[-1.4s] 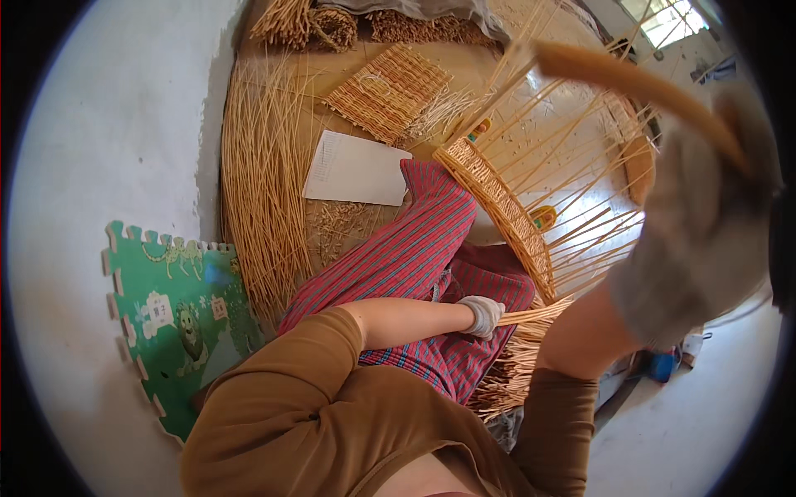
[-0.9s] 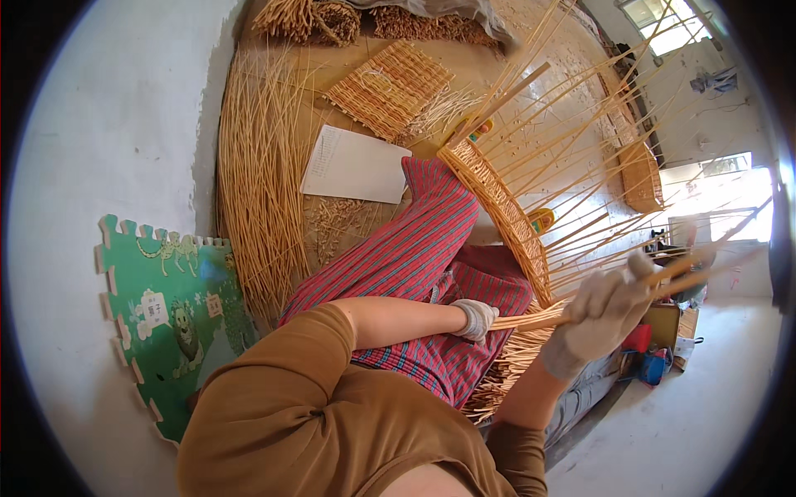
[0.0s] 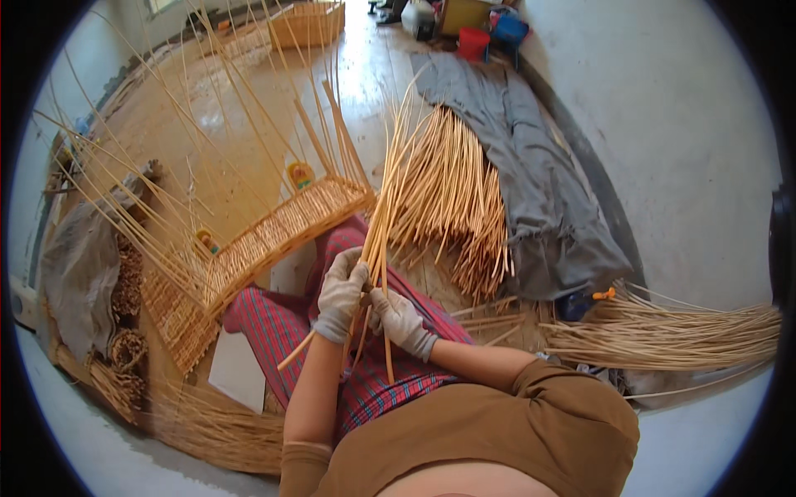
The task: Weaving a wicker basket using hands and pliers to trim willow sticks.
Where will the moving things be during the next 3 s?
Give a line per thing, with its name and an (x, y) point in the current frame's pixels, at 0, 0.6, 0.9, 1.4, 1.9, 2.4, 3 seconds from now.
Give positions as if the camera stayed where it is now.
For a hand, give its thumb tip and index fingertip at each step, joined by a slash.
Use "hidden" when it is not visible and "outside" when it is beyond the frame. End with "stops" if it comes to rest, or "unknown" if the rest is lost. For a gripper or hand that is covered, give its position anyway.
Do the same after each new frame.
bunch of willow sticks: (379, 236) (372, 258) (380, 246) (371, 264) (385, 265) (400, 276) (405, 280)
white paper sheet with writing: (239, 369) (239, 369) (239, 369) (239, 369) (239, 369) (257, 362) (242, 357)
left hand: (363, 262)/(365, 260) (350, 267)/(354, 272) (391, 279)/(388, 280) (399, 280)/(385, 264) (211, 380)/(213, 365) (285, 405)/(287, 404) (249, 403)/(249, 402)
right hand: (377, 293)/(366, 302) (363, 321)/(384, 338) (399, 273)/(399, 285) (409, 237)/(392, 229) (396, 250)/(386, 248) (398, 247)/(389, 250) (401, 247)/(393, 249)

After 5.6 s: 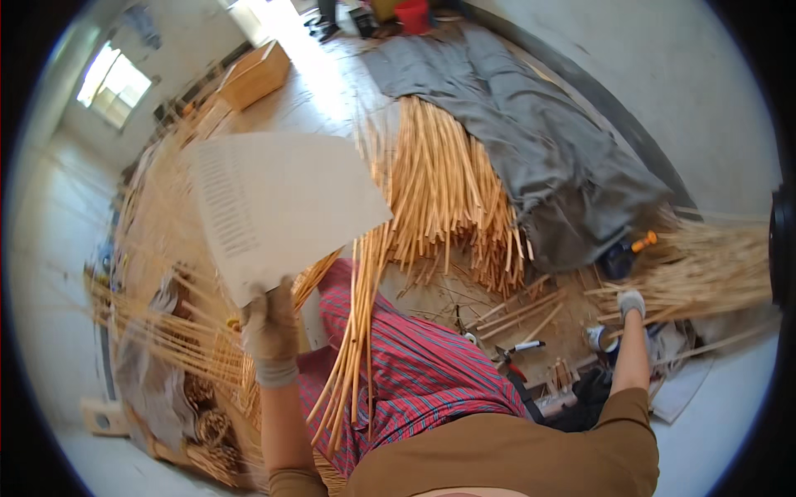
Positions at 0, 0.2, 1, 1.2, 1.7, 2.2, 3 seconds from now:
white paper sheet with writing: (284, 205) (269, 204) (274, 228) (290, 225) (320, 238) (340, 224) (314, 182)
single long willow stick: hidden hidden (704, 291) (704, 271) (694, 274) (618, 290) (618, 290)
left hand: (263, 307)/(248, 288) (248, 301)/(249, 284) (231, 301)/(241, 282) (235, 300)/(251, 282) (287, 313)/(286, 292) (326, 323)/(321, 309) (323, 251)/(317, 238)
right hand: (614, 283)/(615, 280) (621, 295)/(624, 296) (660, 310)/(663, 307) (653, 299)/(654, 296) (454, 307)/(441, 309) (375, 265)/(369, 254) (353, 217)/(349, 201)

